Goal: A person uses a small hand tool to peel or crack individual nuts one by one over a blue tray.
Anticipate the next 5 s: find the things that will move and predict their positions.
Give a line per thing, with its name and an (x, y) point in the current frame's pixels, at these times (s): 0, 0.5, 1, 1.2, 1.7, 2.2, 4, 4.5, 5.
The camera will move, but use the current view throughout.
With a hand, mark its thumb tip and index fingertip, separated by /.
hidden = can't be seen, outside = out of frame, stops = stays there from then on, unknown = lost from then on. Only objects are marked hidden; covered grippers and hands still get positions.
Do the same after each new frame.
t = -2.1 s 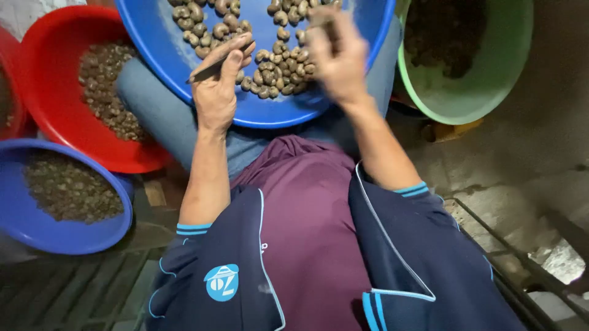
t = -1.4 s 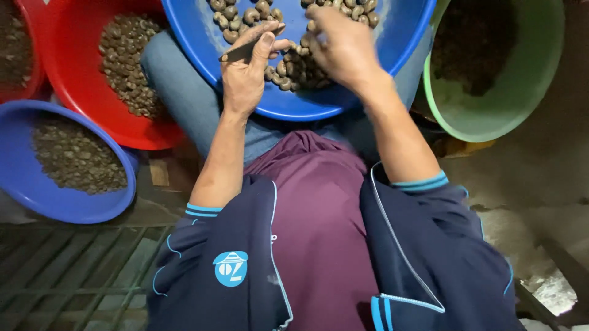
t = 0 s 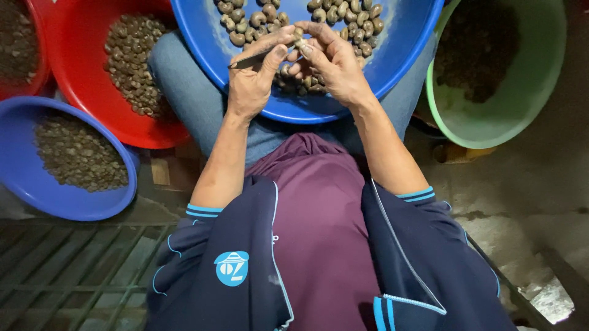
left hand: (285, 53)/(291, 39) (283, 51)/(287, 37) (283, 52)/(288, 36) (286, 50)/(291, 36) (285, 51)/(289, 36) (278, 43)/(283, 30) (276, 47)/(279, 32) (277, 46)/(280, 30) (279, 50)/(286, 37)
right hand: (304, 47)/(297, 26) (308, 46)/(296, 27) (312, 43)/(299, 29) (308, 47)/(302, 23) (299, 54)/(295, 47) (494, 26)/(491, 42) unknown

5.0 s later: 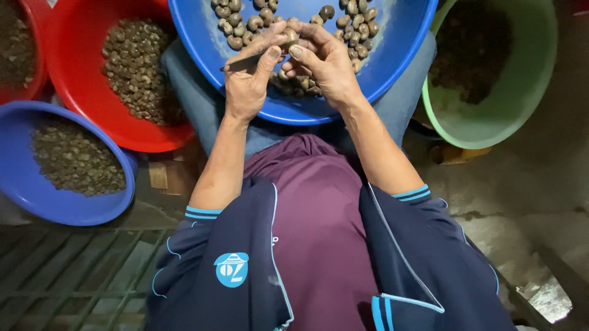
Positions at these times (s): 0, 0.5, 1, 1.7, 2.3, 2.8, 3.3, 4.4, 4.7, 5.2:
small dark peeling knife: (251, 60) (252, 60) (250, 59) (254, 57) (256, 57) (253, 63) (258, 58) (186, 35) (194, 20) (226, 25)
left hand: (278, 51)/(284, 38) (278, 52)/(282, 39) (277, 52)/(282, 39) (279, 51)/(283, 36) (280, 51)/(284, 37) (282, 54)/(288, 43) (282, 48)/(286, 34) (208, 26)/(220, 22) (208, 11)/(219, 7) (242, 22)/(251, 6)
right hand: (295, 51)/(291, 26) (291, 56)/(292, 29) (288, 58)/(293, 31) (287, 59)/(296, 31) (288, 57)/(296, 34) (311, 50)/(295, 37) (501, 42)/(515, 27) (278, 33)/(268, 10) (269, 5)/outside (277, 25)/(272, 4)

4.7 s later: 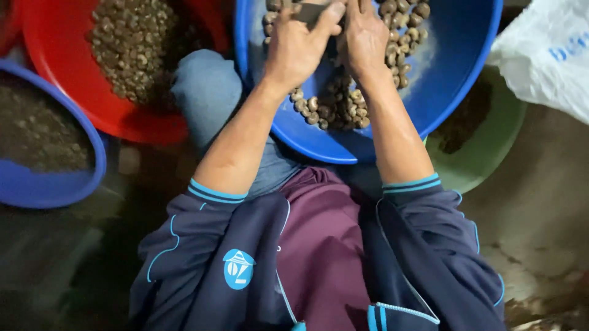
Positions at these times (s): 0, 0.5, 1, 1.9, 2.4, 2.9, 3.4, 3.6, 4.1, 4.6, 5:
small dark peeling knife: (311, 12) (339, 28) (339, 42) (338, 45) (335, 46) (337, 45) (341, 54) (336, 43) outside (293, 14) (297, 14)
cashew nut: hidden hidden (369, 50) (370, 52) (371, 53) (372, 52) (377, 60) (375, 61) hidden hidden hidden
left hand: (335, 10)/(337, 9) (358, 30)/(369, 19) (364, 50)/(374, 44) (363, 49)/(372, 42) (364, 52)/(375, 45) (365, 52)/(375, 45) (367, 61)/(376, 51) (363, 49)/(369, 39) outside (320, 11)/outside (319, 17)/(320, 2)
right hand: (347, 20)/outside (368, 42)/(363, 22) (371, 56)/(376, 32) (369, 63)/(378, 36) (373, 63)/(376, 35) (374, 65)/(380, 36) (365, 70)/(383, 45) (367, 73)/(383, 49) (494, 107)/(515, 103) (367, 29)/(375, 7) (327, 22)/outside

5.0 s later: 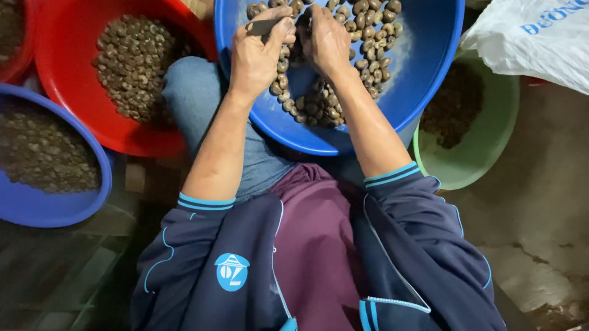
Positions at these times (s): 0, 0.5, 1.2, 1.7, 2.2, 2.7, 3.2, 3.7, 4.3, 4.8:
small dark peeling knife: (269, 26) (281, 38) (289, 49) (286, 48) (279, 44) (252, 25) (245, 32) (257, 29) (291, 50) (299, 55)
left hand: (289, 26)/(289, 12) (308, 40)/(315, 30) (314, 50)/(320, 40) (313, 51)/(320, 40) (305, 44)/(310, 30) (274, 17)/outside (265, 20)/(268, 5) (279, 23)/(283, 10) (313, 54)/(323, 44) (323, 60)/(331, 52)
right hand: (305, 31)/(312, 4) (317, 54)/(322, 27) (319, 62)/(330, 40) (323, 61)/(336, 42) (358, 69)/(377, 57) (470, 92)/(488, 89) (296, 34)/(288, 1) (304, 63)/(297, 50) (328, 62)/(335, 36) (331, 65)/(337, 46)

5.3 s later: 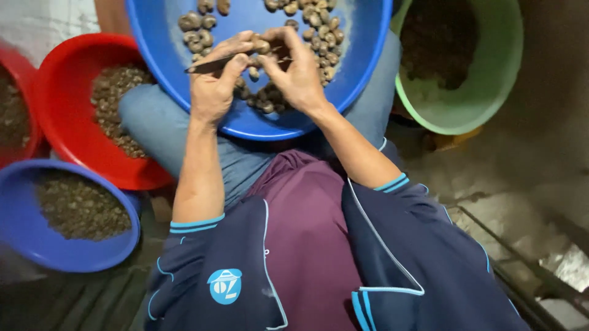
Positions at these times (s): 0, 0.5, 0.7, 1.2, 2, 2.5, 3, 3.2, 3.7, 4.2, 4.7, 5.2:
small dark peeling knife: (218, 63) (221, 61) (220, 58) (226, 65) (228, 61) (206, 57) (145, 66) (146, 71) (158, 71) (206, 82) (220, 79) (211, 75)
cashew nut: (261, 46) (261, 48) (263, 51) (268, 46) (265, 52) (333, 15) hidden hidden hidden hidden hidden hidden
left hand: (244, 61)/(250, 50) (243, 54)/(246, 39) (243, 54)/(245, 39) (253, 60)/(255, 45) (252, 57)/(254, 43) (229, 48)/(228, 33) (168, 47)/(165, 31) (166, 52)/(165, 35) (175, 55)/(171, 39) (230, 73)/(232, 60) (244, 75)/(246, 61) (235, 67)/(238, 52)
right hand: (265, 59)/(265, 39) (264, 63)/(266, 44) (265, 64)/(267, 46) (271, 60)/(270, 41) (264, 64)/(267, 48) (332, 27)/(335, 9) (440, 39)/(472, 26) (376, 17)/outside (264, 60)/(255, 51) (252, 68)/(245, 47) (252, 72)/(252, 46) (248, 73)/(251, 45)

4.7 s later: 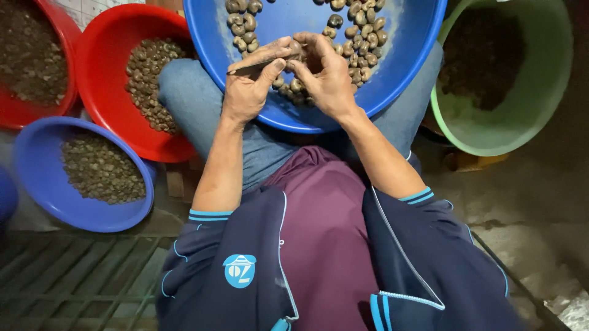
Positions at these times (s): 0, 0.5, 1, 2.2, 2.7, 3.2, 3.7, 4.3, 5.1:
small dark peeling knife: (259, 67) (252, 61) (249, 62) (245, 62) (183, 48) (178, 53) (180, 55) (242, 58) (249, 54)
left hand: (283, 67)/(288, 53) (277, 58)/(283, 43) (276, 59)/(282, 44) (265, 56)/(267, 41) (204, 31)/(213, 22) (198, 34)/(195, 17) (200, 35)/(196, 18) (262, 47)/(261, 33) (275, 48)/(280, 34)
right hand: (290, 65)/(296, 39) (287, 65)/(295, 38) (289, 66)/(295, 38) (411, 27)/(410, 10) (454, 34)/(479, 10) (227, 51)/(215, 21) (293, 40)/(294, 1) (288, 42)/(283, 26) (303, 42)/(298, 26)

